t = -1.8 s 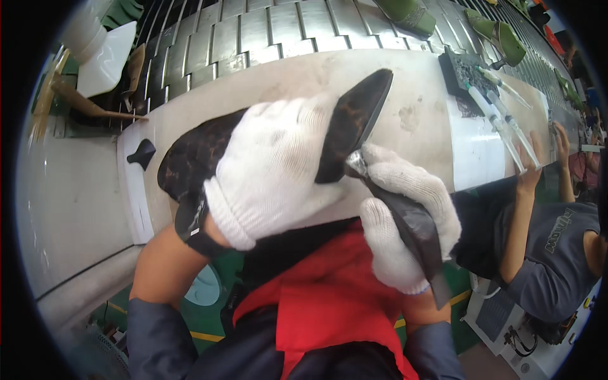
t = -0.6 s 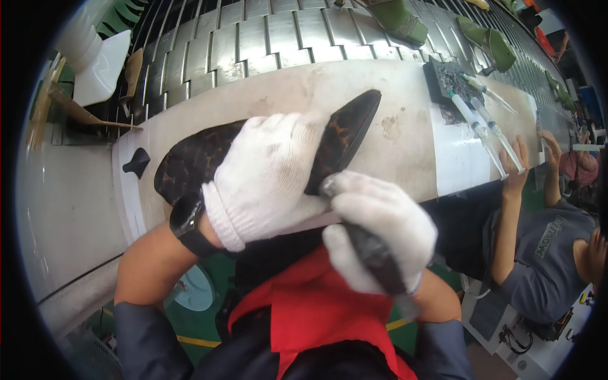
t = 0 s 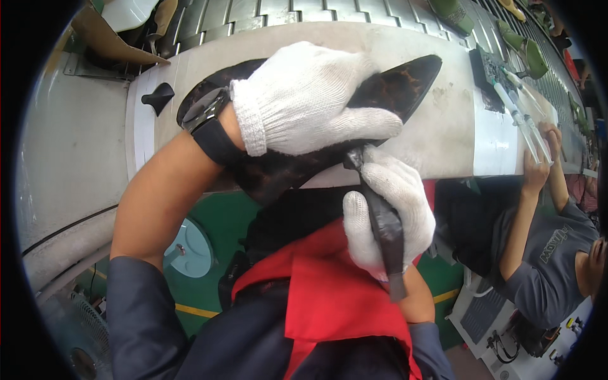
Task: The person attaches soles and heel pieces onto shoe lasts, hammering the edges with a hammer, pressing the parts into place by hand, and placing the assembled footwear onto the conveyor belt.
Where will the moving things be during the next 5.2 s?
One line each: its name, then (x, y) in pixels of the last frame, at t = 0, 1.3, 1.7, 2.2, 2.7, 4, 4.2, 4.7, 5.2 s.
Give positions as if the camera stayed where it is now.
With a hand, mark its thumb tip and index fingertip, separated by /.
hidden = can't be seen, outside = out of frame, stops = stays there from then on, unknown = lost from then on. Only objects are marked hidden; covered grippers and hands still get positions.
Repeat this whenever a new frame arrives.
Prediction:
dark leopard-print ankle boot: (285, 142) (294, 124) (338, 143) (322, 122) (311, 126) (325, 163) (326, 158) (301, 167) (324, 165)
cobbler's hammer: (382, 218) (421, 227) (414, 293) (470, 179) (429, 88) (455, 112) stops
left hand: (379, 123)/(360, 79) (365, 199)/(367, 179) (392, 206)/(394, 166) (389, 215)/(392, 187) (374, 201)/(378, 206) (224, 35)/(327, 8) (337, 163)/outside (303, 134)/(262, 33) (318, 194)/(333, 51)
right hand: (351, 188)/(368, 166) (426, 227)/(421, 199) (395, 290)/(406, 272) (454, 166)/(438, 138) (406, 68)/(391, 48) (306, 268)/(336, 204) (306, 265)/(344, 195) (301, 264)/(335, 205) (312, 263)/(342, 202)

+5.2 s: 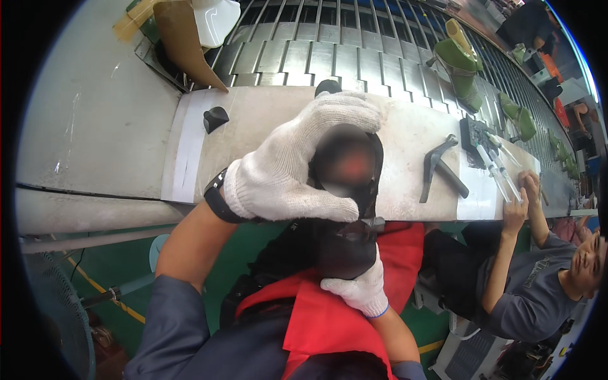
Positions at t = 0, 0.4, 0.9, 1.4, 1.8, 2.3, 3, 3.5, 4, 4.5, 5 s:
dark leopard-print ankle boot: (346, 195) (336, 198) (339, 189) (308, 168) (344, 191) (362, 200) (354, 191) (347, 190) (342, 186) (336, 190) (335, 200)
small black heel piece: (216, 119) (216, 119) (216, 119) (216, 119) (224, 118) (392, 174) (367, 169) (361, 167) (357, 167) (355, 158) (345, 149)
left hand: (348, 206)/(374, 120) (336, 208)/(351, 146) (343, 207)/(367, 146) (359, 219)/(376, 177) (367, 225)/(380, 168) (369, 173)/(385, 135) (292, 145)/(386, 127) (304, 147)/(383, 124) (276, 159)/(379, 129) (343, 128)/(370, 127) (334, 99)/(369, 109)
right hand: (319, 281)/(349, 233) (312, 288)/(336, 241) (344, 221)/(365, 156) (308, 80)/(313, 70) (227, 115)/(232, 110) (391, 179)/(393, 168) (371, 229)/(355, 187) (367, 231)/(351, 185) (362, 234)/(342, 183) (361, 212)/(334, 170) (374, 180)/(375, 141)

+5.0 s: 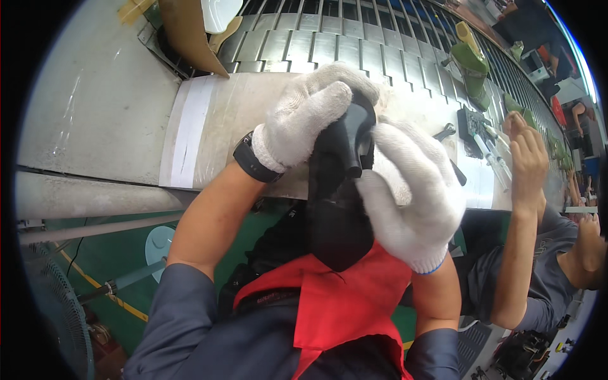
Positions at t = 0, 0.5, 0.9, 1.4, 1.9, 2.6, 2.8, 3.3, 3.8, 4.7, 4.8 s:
dark leopard-print ankle boot: (338, 185) (331, 173) (321, 169) (326, 180) (325, 212) (313, 211) (326, 207) (364, 210) (361, 190) (356, 231) (366, 234)
small black heel piece: (350, 136) (347, 118) (329, 119) (328, 126) (334, 165) (333, 170) (346, 167) (390, 197) (390, 185) (360, 225) (364, 225)
left hand: (342, 86)/(372, 98) (350, 96)/(372, 101) (342, 98)/(366, 99) (298, 71)/(355, 91) (300, 103)/(357, 116) (328, 147)/(359, 139) (337, 150)/(361, 137) (383, 184)/(401, 146) (385, 194)/(405, 153) (359, 190)/(373, 151) (363, 192)/(379, 149)
right hand: (377, 166)/(381, 128) (364, 169)/(347, 125) (360, 170)/(338, 126) (333, 240)/(358, 189) (316, 274)/(357, 216) (350, 231)/(328, 176) (356, 234)/(332, 184) (365, 215)/(406, 221) (369, 219)/(411, 227) (326, 241)/(363, 190) (327, 242)/(360, 192)

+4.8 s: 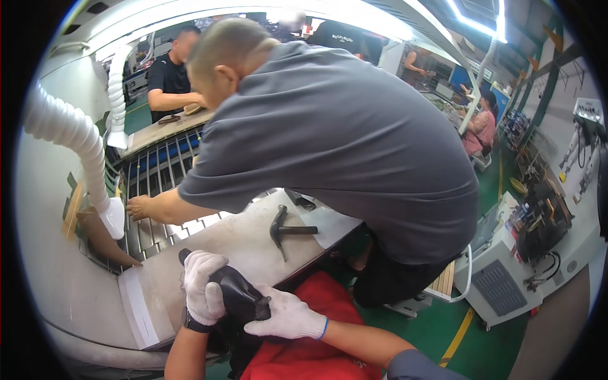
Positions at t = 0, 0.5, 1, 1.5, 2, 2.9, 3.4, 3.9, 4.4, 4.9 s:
dark leopard-print ankle boot: (233, 299) (234, 296) (184, 305) (145, 289) (200, 185) (250, 153) stops
small black heel piece: (249, 300) (276, 295) (241, 304) hidden hidden hidden hidden hidden hidden hidden
left hand: (219, 282)/(222, 258) (201, 322)/(212, 321) (136, 318)/(155, 292) (111, 308)/(113, 287) (180, 161)/(184, 165) (232, 150)/(219, 146) (201, 245)/(193, 230) (205, 246)/(197, 231) (211, 245)/(200, 232) (215, 245)/(205, 230)
right hand: (249, 325)/(256, 287) (268, 329)/(251, 299) (231, 343)/(202, 318) (269, 268)/(268, 254) (282, 234)/(286, 221) (279, 236)/(284, 222) (278, 236)/(282, 224) (282, 234)/(286, 224) (284, 235)/(287, 226) (287, 232)/(289, 224)

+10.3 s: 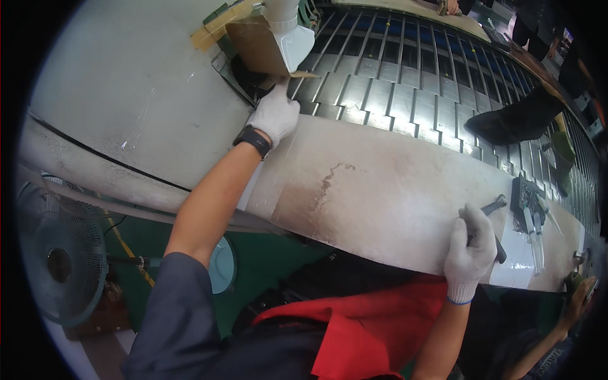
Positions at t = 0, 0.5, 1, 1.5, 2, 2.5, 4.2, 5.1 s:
tan sole with heel: hidden hidden (380, 114) (445, 122) (440, 125) (434, 121) (414, 156) (390, 291)
green sandal on a yellow last: hidden hidden hidden hidden (305, 27) (302, 29) (273, 142) (352, 195)
left hand: (289, 100)/(285, 84) (281, 85)/(276, 83) (382, 107)/(380, 102) (396, 95)/(385, 84) (324, 44)/(293, 33) (308, 38)/(283, 31) (248, 118)/(249, 86) (361, 166)/(401, 107)
right hand: (461, 220)/(469, 204) (454, 220)/(461, 208) (416, 174)/(439, 154) (437, 147)/(444, 139) (439, 156)/(444, 160) (429, 156)/(438, 157) (391, 182)/(401, 195) (368, 301)/(362, 272)

